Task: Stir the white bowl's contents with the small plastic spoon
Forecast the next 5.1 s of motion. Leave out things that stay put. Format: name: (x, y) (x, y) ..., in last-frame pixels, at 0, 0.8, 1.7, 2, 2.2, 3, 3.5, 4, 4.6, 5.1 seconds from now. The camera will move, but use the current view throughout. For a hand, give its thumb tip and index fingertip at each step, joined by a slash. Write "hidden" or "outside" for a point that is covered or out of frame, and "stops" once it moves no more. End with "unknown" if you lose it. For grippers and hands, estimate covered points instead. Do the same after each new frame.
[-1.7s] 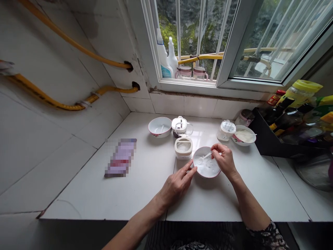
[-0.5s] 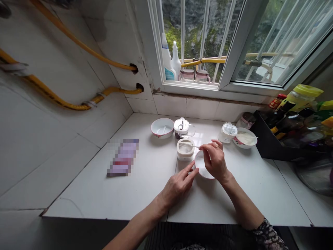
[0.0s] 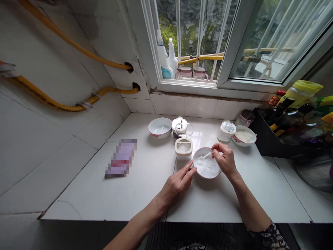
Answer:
small white plastic spoon: (207, 156) (206, 155) (202, 146) (205, 156) (204, 156) (204, 150) (193, 146) (208, 156) stops
right hand: (214, 151)/(211, 153) (216, 149)/(214, 150) (213, 145)/(210, 145) (213, 150)/(210, 152) (211, 151)/(209, 153) (215, 144)/(213, 145) (204, 150)/(198, 151) (214, 151)/(211, 154) stops

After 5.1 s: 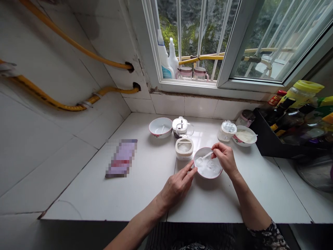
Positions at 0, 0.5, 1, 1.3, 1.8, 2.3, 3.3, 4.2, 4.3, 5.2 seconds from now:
small white plastic spoon: (207, 156) (204, 149) (197, 144) (209, 153) (206, 156) (207, 153) stops
right hand: (214, 150)/(212, 151) (215, 144)/(213, 145) (208, 146)/(205, 147) (218, 147)/(216, 148) (213, 151)/(211, 152) (217, 147)/(216, 148) (218, 147)/(216, 149) (215, 151)/(213, 152) (215, 150)/(212, 153) (218, 148)/(216, 148)

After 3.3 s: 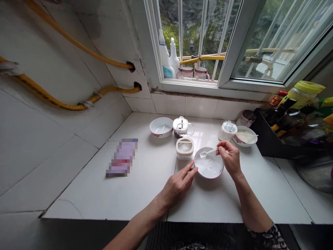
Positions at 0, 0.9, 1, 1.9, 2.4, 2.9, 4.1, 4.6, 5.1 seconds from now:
small white plastic spoon: (209, 152) (207, 155) (207, 156) (208, 153) (193, 146) (209, 156) (202, 143) (203, 147) (208, 159)
right hand: (218, 147)/(217, 149) (216, 151)/(213, 152) (215, 150)/(213, 153) (218, 148)/(217, 148) (204, 149)/(198, 151) (216, 150)/(213, 153) (213, 141)/(211, 141) (217, 146)/(214, 146) (214, 153)/(211, 156)

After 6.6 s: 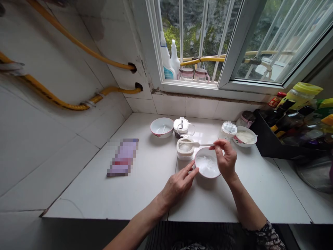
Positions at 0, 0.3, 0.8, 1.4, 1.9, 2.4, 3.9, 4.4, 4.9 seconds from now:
small white plastic spoon: (203, 144) (211, 155) (209, 156) (208, 156) (206, 156) (207, 155) (205, 155) (208, 155) (208, 149)
right hand: (217, 145)/(214, 145) (219, 150)/(217, 152) (216, 151)/(214, 153) (216, 151)/(213, 154) (214, 152)/(211, 154) (218, 149)/(216, 150) (213, 151)/(209, 152) (217, 149)/(215, 151) (219, 144)/(218, 144)

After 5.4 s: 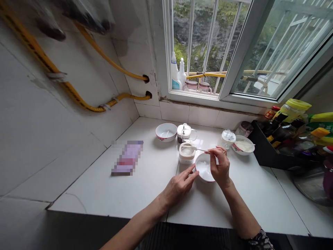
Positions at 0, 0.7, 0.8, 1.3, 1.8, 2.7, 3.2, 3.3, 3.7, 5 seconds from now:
small white plastic spoon: (200, 149) (206, 162) (206, 162) (209, 158) (204, 146) (207, 160) (208, 158) (209, 157) (206, 151) (207, 160)
right hand: (212, 154)/(207, 153) (212, 157)/(209, 159) (213, 157)/(211, 158) (218, 153)/(216, 154) (214, 148)/(212, 146) (213, 155)/(209, 158) (218, 154)/(216, 154) (219, 153)/(217, 154) (216, 149)/(214, 149) (217, 154)/(214, 155)

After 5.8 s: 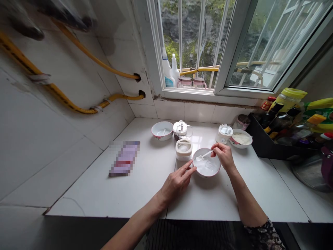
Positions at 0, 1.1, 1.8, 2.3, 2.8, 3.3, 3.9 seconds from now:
small white plastic spoon: (206, 155) (208, 154) (206, 153) (207, 154) (206, 154) (203, 145) (207, 153)
right hand: (214, 149)/(211, 150) (216, 148)/(214, 151) (216, 148)/(213, 149) (214, 150)/(211, 151) (215, 149)/(212, 150) (213, 143)/(211, 144) (215, 148)/(212, 150)

